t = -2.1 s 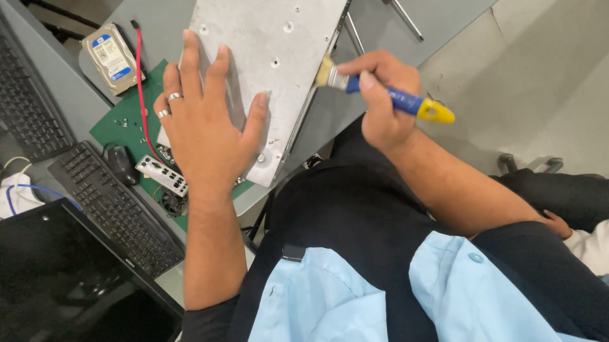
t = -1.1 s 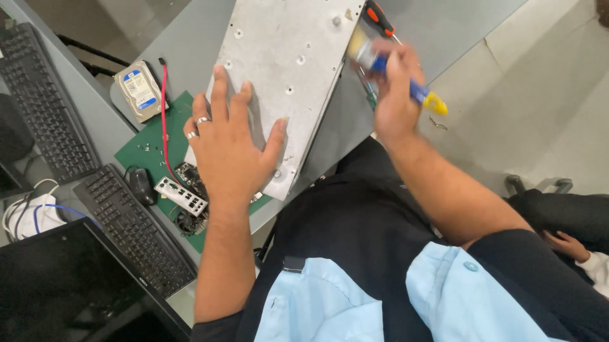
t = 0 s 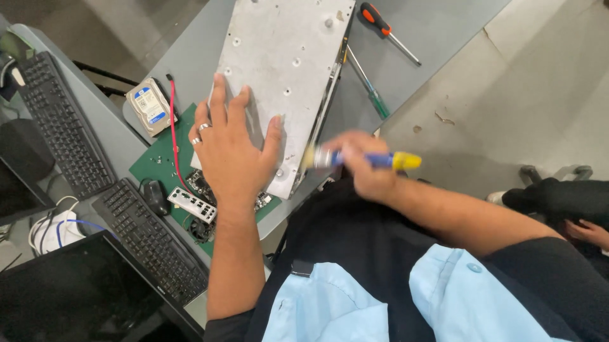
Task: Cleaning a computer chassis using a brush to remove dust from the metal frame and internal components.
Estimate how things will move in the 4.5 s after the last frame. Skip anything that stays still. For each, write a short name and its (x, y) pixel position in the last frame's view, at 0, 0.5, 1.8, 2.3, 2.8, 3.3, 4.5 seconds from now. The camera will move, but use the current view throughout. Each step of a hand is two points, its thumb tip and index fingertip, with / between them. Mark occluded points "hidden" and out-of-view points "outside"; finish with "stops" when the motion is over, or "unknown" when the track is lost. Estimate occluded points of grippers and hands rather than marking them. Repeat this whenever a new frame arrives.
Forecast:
silver metal computer chassis: (274, 87) (273, 90) (272, 96) (272, 96) (268, 92) (272, 101) (280, 107)
blue and yellow paintbrush: (362, 160) (353, 129) (345, 119) (337, 123) (329, 172) (387, 89) (387, 46)
left hand: (276, 119)/(248, 93) (271, 120)/(245, 94) (269, 123)/(245, 99) (268, 122)/(245, 99) (263, 123)/(243, 101) (278, 143)/(249, 112) (280, 38)/(264, 75)
right hand: (347, 143)/(328, 148) (341, 127)/(337, 132) (337, 123)/(328, 121) (333, 127)/(325, 123) (320, 173)/(317, 173) (386, 83)/(377, 87) (389, 36)/(381, 48)

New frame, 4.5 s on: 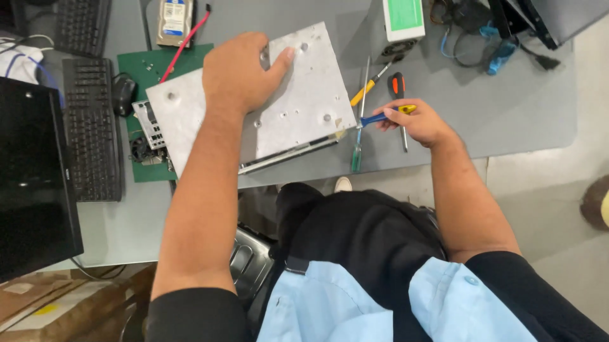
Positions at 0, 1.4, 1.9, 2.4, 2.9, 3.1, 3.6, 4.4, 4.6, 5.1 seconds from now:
silver metal computer chassis: (252, 103) (255, 107) (260, 117) (260, 134) (258, 134) (254, 131) (253, 133) (254, 131) stops
blue and yellow paintbrush: (377, 119) (375, 118) (397, 129) (359, 129) (349, 141) (352, 146) (363, 128) (364, 131) (366, 131) (372, 114)
left hand: (288, 52)/(257, 69) (284, 51)/(259, 71) (296, 75)/(278, 74) (298, 98)/(284, 92) (298, 98)/(286, 89) (297, 97)/(284, 89) (299, 94)/(287, 86) (303, 89)/(289, 83) stops
right hand: (382, 112)/(372, 116) (383, 107)/(375, 114) (415, 121)/(400, 122) (361, 129)/(353, 126) (342, 138)/(336, 134) (353, 141)/(344, 144) (369, 131)/(358, 129) (359, 133)/(349, 127) (367, 126)/(354, 127) (370, 116)/(357, 114)

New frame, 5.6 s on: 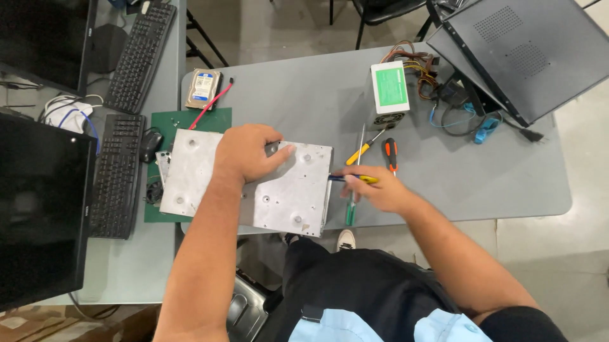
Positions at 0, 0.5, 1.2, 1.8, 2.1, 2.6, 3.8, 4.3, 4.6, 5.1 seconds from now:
blue and yellow paintbrush: (347, 179) (354, 174) (355, 176) (357, 177) (349, 197) (354, 175) (369, 224) (317, 274) (325, 283) (325, 283)
left hand: (291, 150)/(282, 145) (291, 150)/(282, 144) (291, 150)/(282, 145) (291, 149)/(282, 145) (290, 148)/(282, 147) (291, 148)/(277, 155) (339, 185)/(330, 179) (345, 184)/(316, 177) (351, 173)/(329, 174) (351, 175)/(327, 171)
right hand: (346, 180)/(334, 176) (350, 176)/(339, 172) (353, 182)/(342, 176) (356, 179)/(343, 177) (349, 194)/(338, 193) (352, 180)/(340, 175) (390, 232)/(375, 225) (325, 301)/(313, 280) (327, 309)/(321, 287) (329, 302)/(323, 288)

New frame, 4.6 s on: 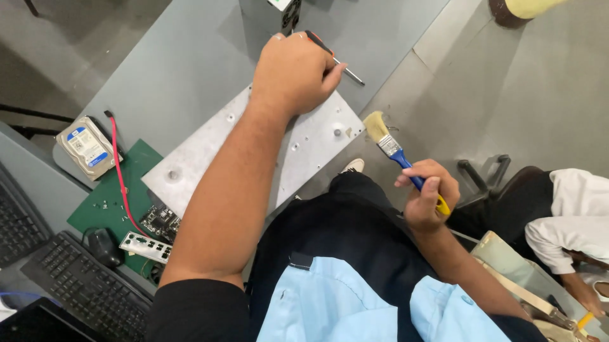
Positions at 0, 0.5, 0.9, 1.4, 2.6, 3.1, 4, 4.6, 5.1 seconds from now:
silver metal computer chassis: (253, 157) (253, 156) (263, 143) (295, 109) (274, 136) (271, 154) (262, 152) (265, 148) (269, 144)
blue and yellow paintbrush: (407, 165) (408, 164) (426, 136) (406, 97) (404, 95) (388, 105) (391, 98) (388, 96) (391, 106)
left hand: (337, 65)/(317, 87) (339, 66)/(313, 86) (355, 84)/(336, 87) (373, 129)/(350, 110) (369, 135)/(349, 116) (330, 149)/(290, 102) (270, 122)/(237, 113) unknown
right hand: (433, 177)/(405, 173) (428, 170)/(408, 170) (441, 135)/(431, 134) (389, 101)/(379, 108) (357, 113)/(369, 120) (358, 110)/(371, 116) (356, 117)/(367, 115) (352, 115)/(349, 121) (355, 125)/(345, 132)

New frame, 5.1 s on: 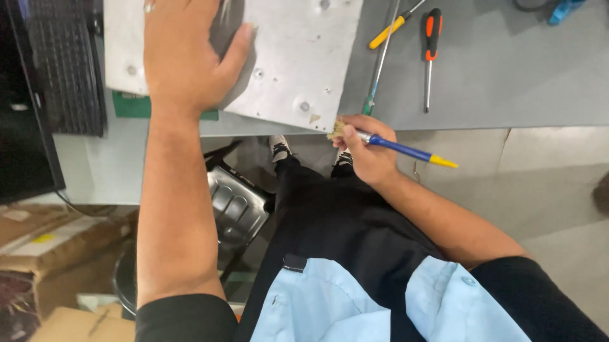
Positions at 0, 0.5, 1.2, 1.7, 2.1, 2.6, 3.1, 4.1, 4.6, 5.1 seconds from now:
silver metal computer chassis: (233, 48) (242, 33) (263, 60) (281, 73) (269, 64) (265, 56) (257, 46) (268, 56) stops
blue and yellow paintbrush: (392, 145) (374, 143) (342, 139) (345, 151) (359, 138) (356, 140) (363, 175) (349, 197) (363, 196) (369, 199)
left hand: (247, 25)/outside (253, 28)/outside (332, 90)/(363, 53) (343, 92)/(362, 67) (340, 91)/(357, 66) (340, 92)/(356, 66) (338, 93)/(357, 65) (339, 93)/(356, 68) (340, 98)/(356, 71) (340, 99)/(356, 74)
right hand: (345, 126)/(336, 124) (342, 119)/(333, 127) (330, 126)/(328, 132) (334, 128)/(327, 135) (344, 118)/(334, 134) (343, 123)/(330, 133) (344, 134)/(339, 139) (327, 148)/(332, 144) (326, 147)/(335, 138) (331, 151)/(329, 146)

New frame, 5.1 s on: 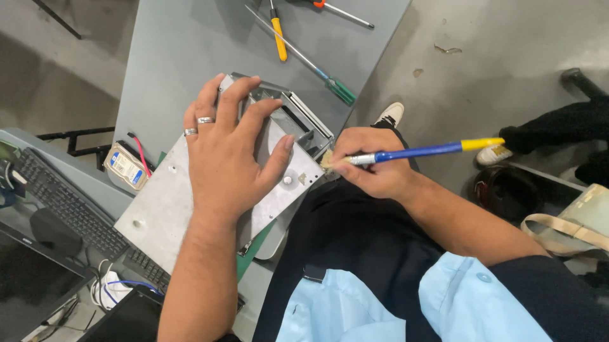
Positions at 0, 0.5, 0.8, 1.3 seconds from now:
silver metal computer chassis: (219, 181) (222, 179) (231, 177) (232, 175)
blue and yellow paintbrush: (409, 153) (392, 144) (399, 143) (380, 128)
right hand: (336, 164)/(333, 161) (335, 152)/(336, 154) (335, 154)/(334, 155) (334, 143)/(337, 145)

